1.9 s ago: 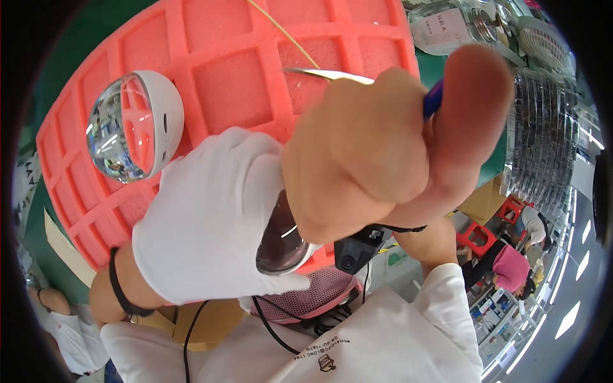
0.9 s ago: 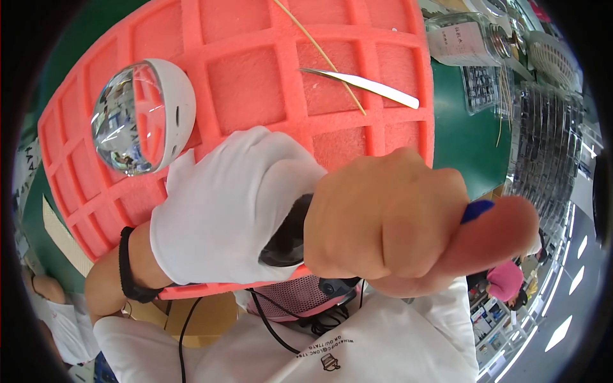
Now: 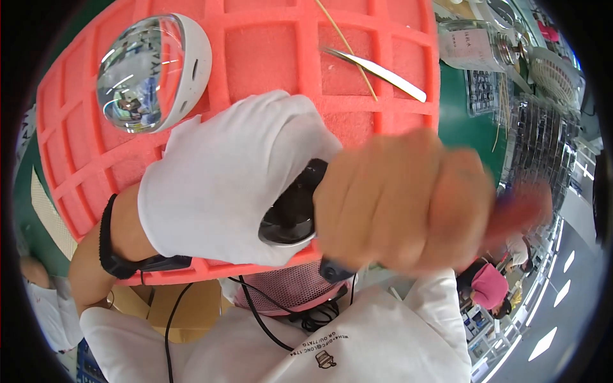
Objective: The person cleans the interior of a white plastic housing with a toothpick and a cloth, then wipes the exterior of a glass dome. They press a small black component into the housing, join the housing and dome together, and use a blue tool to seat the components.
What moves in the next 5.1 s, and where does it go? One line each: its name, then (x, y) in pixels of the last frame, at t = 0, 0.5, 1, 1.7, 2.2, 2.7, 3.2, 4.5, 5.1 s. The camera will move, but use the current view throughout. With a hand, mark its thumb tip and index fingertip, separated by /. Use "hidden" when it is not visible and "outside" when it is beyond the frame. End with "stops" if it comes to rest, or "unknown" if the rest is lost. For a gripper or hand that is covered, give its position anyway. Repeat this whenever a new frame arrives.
glass dome with white housing: (294, 206) (303, 203) (297, 205) (306, 198) (306, 202) (299, 202) (311, 199) (291, 199) (296, 190)
blue pry tool: (504, 199) (424, 179) (411, 200) (420, 210) (394, 261) (386, 268) (417, 240) (422, 227) (485, 279)
left hand: (296, 229)/(326, 166) (303, 227)/(328, 162) (292, 217)/(324, 161) (305, 209)/(331, 162) (303, 217)/(331, 165) (305, 224)/(332, 165) (307, 213)/(332, 162) (307, 216)/(325, 160) (317, 217)/(339, 163)
right hand: (542, 166)/(439, 211) (517, 179)/(436, 203) (529, 179)/(449, 214) (519, 222)/(437, 238) (528, 283)/(416, 293) (540, 315)/(431, 282) (563, 270)/(451, 256) (546, 238)/(435, 241) (457, 332)/(399, 285)

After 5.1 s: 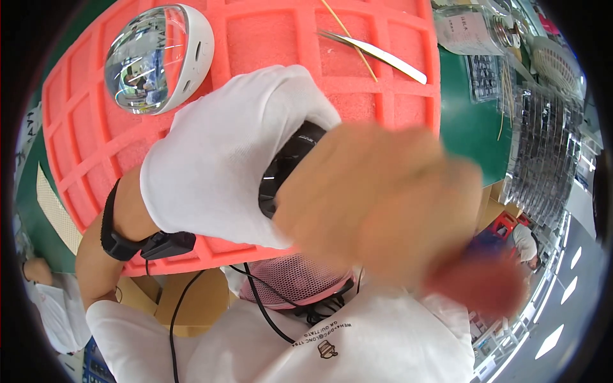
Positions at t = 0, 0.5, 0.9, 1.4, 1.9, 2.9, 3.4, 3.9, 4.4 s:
glass dome with white housing: (287, 170) (278, 181) (291, 177) (279, 183) (294, 180) (279, 179) (288, 176) stops
blue pry tool: (484, 244) (486, 107) (428, 128) (490, 184) (333, 186) hidden hidden (366, 152) (342, 200)
left hand: (310, 199)/(327, 140) (293, 205)/(304, 143) (283, 177)/(307, 156) (291, 214)/(309, 146) (300, 210)/(316, 134) (296, 211)/(301, 143) (310, 210)/(318, 139) (293, 206)/(314, 143) (287, 127)/(309, 144)
right hand: (459, 303)/(394, 258) (549, 130)/(431, 179) (555, 107)/(472, 169) (572, 212)/(456, 226) (533, 157)/(412, 219) (398, 257)/(374, 241) (538, 161)/(435, 184) (549, 176)/(448, 159) (364, 209)/(338, 194)

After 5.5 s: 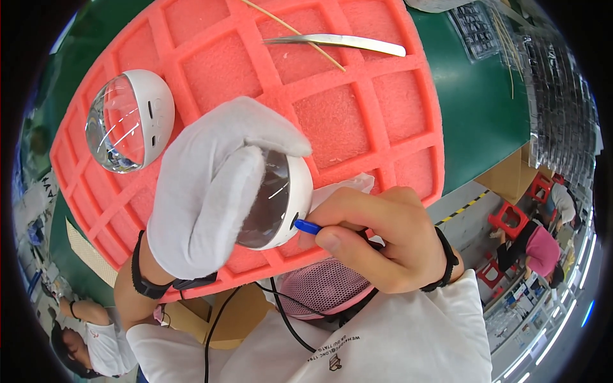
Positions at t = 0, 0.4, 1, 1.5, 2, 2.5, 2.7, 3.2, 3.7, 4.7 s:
glass dome with white housing: (275, 199) (275, 200) (280, 202) (288, 199) (276, 194) (231, 165) (244, 161) (270, 188) (278, 168) (197, 74)
glass dome with white housing: (129, 121) (129, 121) (129, 121) (129, 121) (129, 121) (127, 131) (142, 122) (161, 118) (161, 117) (156, 136)
blue pry tool: (308, 227) (310, 227) (315, 222) (312, 208) (372, 139) (358, 168) stops
left hand: (240, 150)/(286, 154) (244, 150)/(290, 156) (240, 150)/(282, 150) (262, 144)/(298, 147) (262, 170)/(285, 151) (133, 152)/(98, 103) (159, 138)/(114, 93) (193, 151)/(138, 76) (176, 147)/(140, 78) (164, 160)/(147, 112)
right hand: (324, 236)/(308, 234) (325, 240)/(308, 239) (336, 239)/(322, 234) (332, 227)/(328, 227) (374, 179)/(362, 167) (306, 185)/(289, 111) (284, 174)/(281, 96) (309, 221)/(268, 125) (305, 212)/(251, 80) (235, 110)/(168, 18)

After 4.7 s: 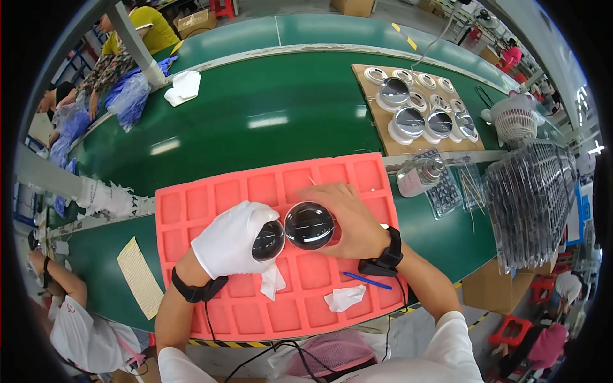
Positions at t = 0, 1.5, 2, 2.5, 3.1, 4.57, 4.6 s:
glass dome with white housing: (309, 225) (265, 233) (267, 233) (265, 231) (266, 234) (284, 226) (284, 226)
glass dome with white housing: (267, 239) (237, 244) (234, 241) (230, 240) (231, 242) (216, 231) (212, 232)
white wiping cloth: (272, 282) (272, 282) (272, 282) (272, 282) (272, 282) (341, 311) (347, 307)
left hand: (270, 254)/(272, 227) (237, 256)/(236, 231) (236, 256)/(236, 223) (236, 258)/(227, 211) (233, 260)/(228, 220) (232, 242)/(223, 210) (227, 241)/(218, 209)
right hand: (314, 244)/(304, 193) (276, 253)/(256, 198) (275, 251)/(256, 198) (273, 252)/(254, 198) (278, 253)/(255, 196) (367, 331)/(365, 324) (372, 327)/(372, 318)

